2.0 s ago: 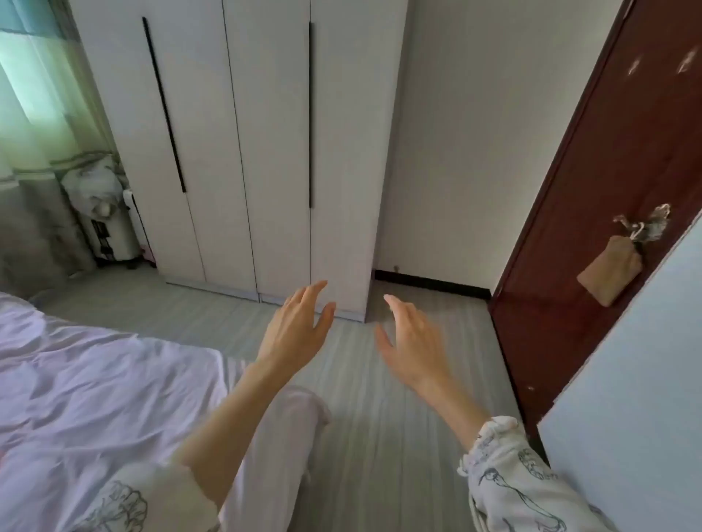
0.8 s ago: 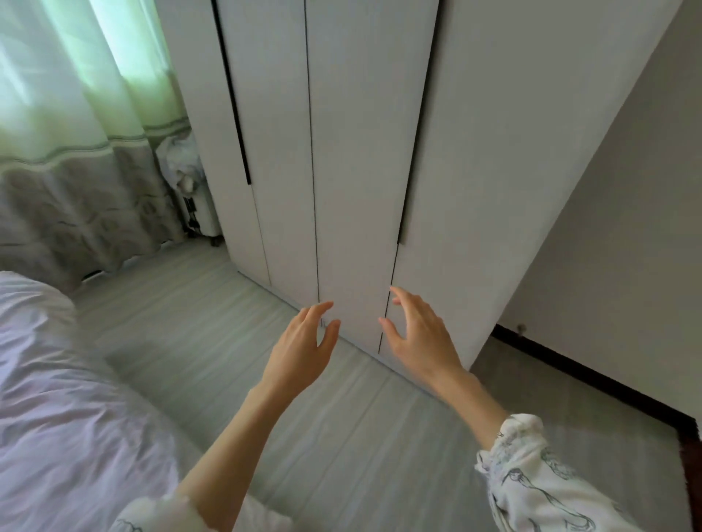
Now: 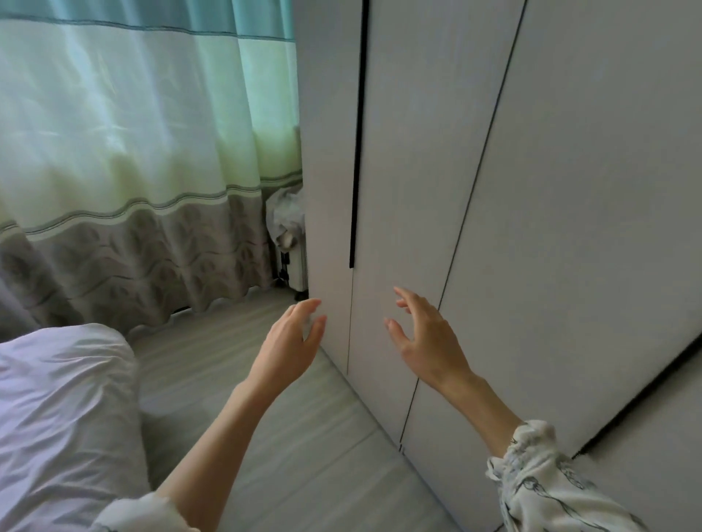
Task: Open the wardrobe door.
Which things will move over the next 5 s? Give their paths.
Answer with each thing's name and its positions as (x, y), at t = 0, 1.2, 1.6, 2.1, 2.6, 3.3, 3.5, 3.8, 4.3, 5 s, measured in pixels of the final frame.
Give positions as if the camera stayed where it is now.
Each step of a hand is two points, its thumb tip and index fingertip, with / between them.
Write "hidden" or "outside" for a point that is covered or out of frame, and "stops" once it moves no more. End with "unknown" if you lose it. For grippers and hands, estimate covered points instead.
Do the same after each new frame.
wardrobe door with long black handle: (329, 176) (329, 176) (342, 118) (323, 112) (279, 120) (242, 116) (235, 117) (233, 105) stops
plain wardrobe door without handle: (415, 197) (415, 197) (415, 197) (415, 197) (415, 197) (415, 197) (415, 197) (415, 197) (415, 197) (420, 109)
left hand: (322, 316)/(318, 297) (344, 134)/(345, 116) (355, 135)/(360, 112) (318, 139)/(323, 112) (245, 130)/(256, 111) (189, 125)/(195, 111) (184, 125)/(188, 118) (202, 135)/(207, 132) (294, 138)/(298, 134) (355, 121)/(363, 96)
right hand: (386, 318)/(393, 285) (366, 148)/(372, 112) (372, 156)/(377, 116) (340, 143)/(345, 128) (263, 138)/(265, 126) (198, 132)/(205, 123) (191, 134)/(199, 127) (213, 146)/(218, 145) (312, 137)/(321, 135) (374, 149)/(381, 116)

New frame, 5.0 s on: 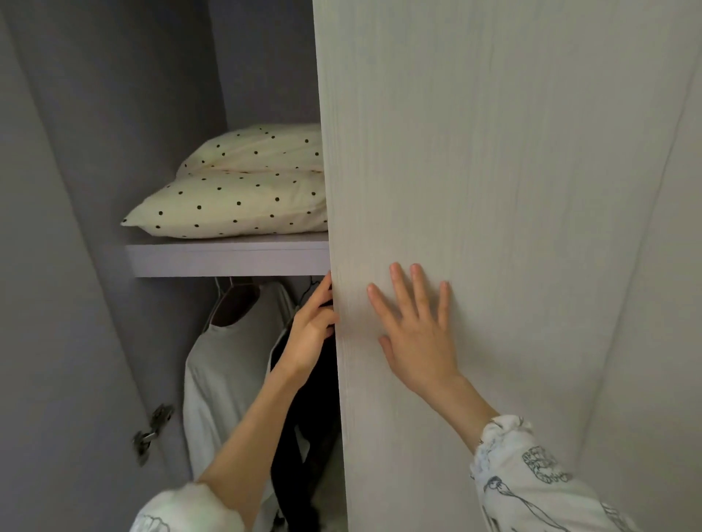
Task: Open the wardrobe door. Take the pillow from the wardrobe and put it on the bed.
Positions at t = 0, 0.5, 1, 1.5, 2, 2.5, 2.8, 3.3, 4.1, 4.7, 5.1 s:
plain wardrobe door without handle: (483, 269) (474, 326) (534, 398) outside outside outside stops
cream polka-dot pillow: (269, 149) (269, 149) (269, 149) (269, 149) (269, 149) (269, 149) (269, 149) (269, 149) (355, 143) (359, 137) (358, 137)
left hand: (337, 315)/(345, 270) (327, 359)/(332, 325) (396, 490)/(453, 450) unknown
right hand: (387, 345)/(378, 289) (384, 403)/(380, 336) outside/(491, 515) outside unknown

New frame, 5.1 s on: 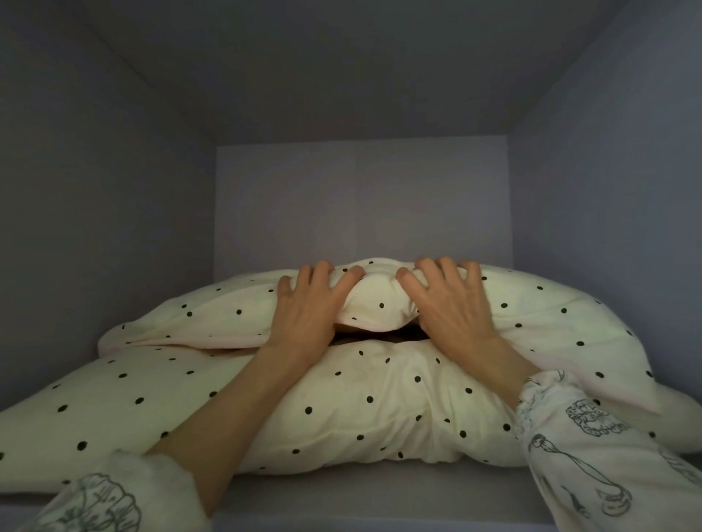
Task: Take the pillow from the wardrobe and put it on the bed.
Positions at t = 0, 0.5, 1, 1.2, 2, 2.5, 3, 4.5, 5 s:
cream polka-dot pillow: (375, 296) (391, 236) (414, 329) outside outside outside (346, 525) outside outside
left hand: (338, 310)/(358, 264) (336, 271)/(358, 202) (192, 367)/(312, 208) outside/(256, 414) outside outside/(314, 410) (325, 500)/(314, 384) (223, 490)/(88, 405) (184, 511)/(83, 404)
right hand: (437, 305)/(411, 275) (464, 228)/(446, 189) (639, 293)/(577, 187) unknown

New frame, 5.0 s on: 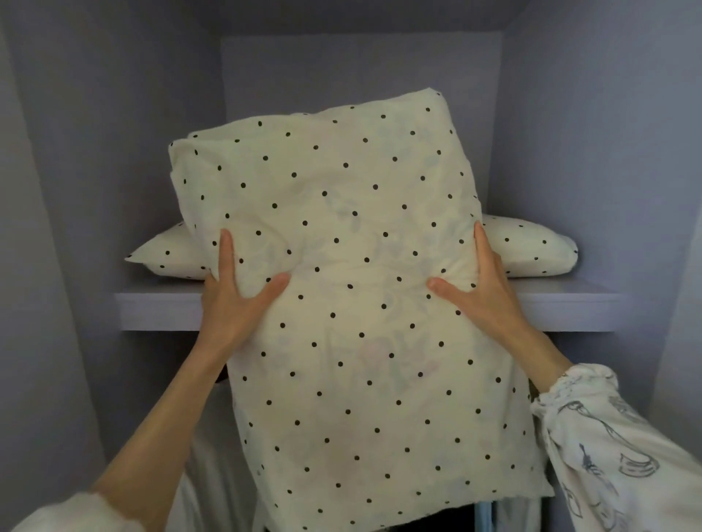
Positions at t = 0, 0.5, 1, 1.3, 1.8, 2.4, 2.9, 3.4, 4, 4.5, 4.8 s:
cream polka-dot pillow: (356, 313) (351, 360) outside hidden hidden hidden hidden hidden hidden hidden hidden
left hand: (288, 271)/(220, 225) (301, 312)/(228, 248) outside/(313, 406) outside unknown
right hand: (427, 277)/(477, 218) (436, 333)/(508, 264) outside unknown

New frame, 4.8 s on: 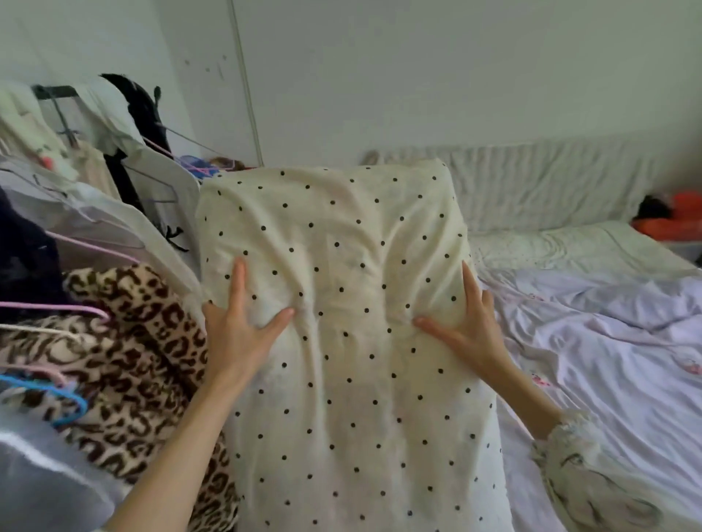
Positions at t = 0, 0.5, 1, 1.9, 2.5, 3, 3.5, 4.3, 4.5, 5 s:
cream polka-dot pillow: (351, 351) (364, 235) (367, 192) (422, 172) (445, 185) (458, 204) (456, 211) (456, 208) (458, 213) (473, 212)
left hand: (296, 304)/(236, 254) (335, 202)/(302, 170) (346, 166)/(324, 144) (420, 155)/(415, 137) (453, 182)/(456, 170) (465, 209)/(471, 203) (444, 220)/(444, 220) (452, 215)/(456, 213) (473, 215)/(477, 212) (486, 216)/(488, 212)
right hand: (412, 317)/(463, 256) (405, 219)/(439, 184) (396, 179)/(422, 154) (448, 173)/(476, 166) (466, 201)/(491, 203) (472, 228)/(490, 234) (453, 244)/(468, 256) (461, 240)/(472, 252) (480, 237)/(491, 246) (490, 232)/(506, 241)

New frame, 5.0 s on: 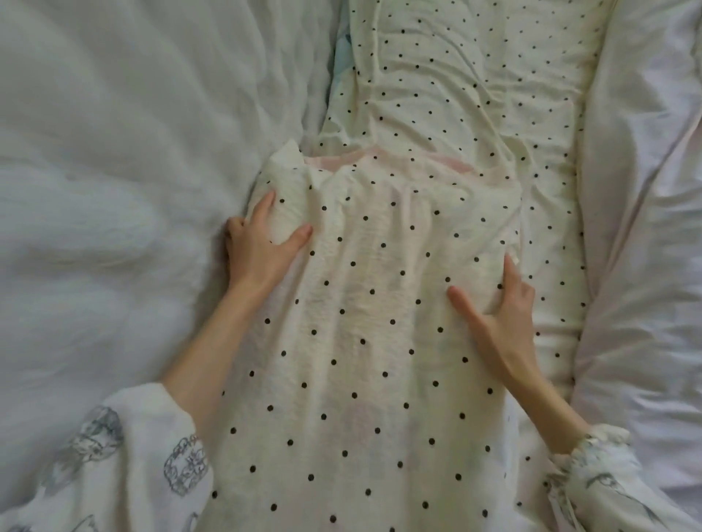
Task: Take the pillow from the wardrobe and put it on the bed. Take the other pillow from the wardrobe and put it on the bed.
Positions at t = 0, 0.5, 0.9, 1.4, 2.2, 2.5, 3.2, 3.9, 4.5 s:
cream polka-dot pillow: (375, 340) (365, 355) (359, 391) (351, 463) hidden hidden hidden hidden hidden
left hand: (309, 224)/(268, 189) (319, 279)/(312, 242) (325, 337)/(322, 294) (353, 502)/(350, 444) outside unknown
right hand: (449, 287)/(504, 250) (437, 313)/(464, 276) (430, 363)/(441, 320) (408, 517)/(421, 452) unknown

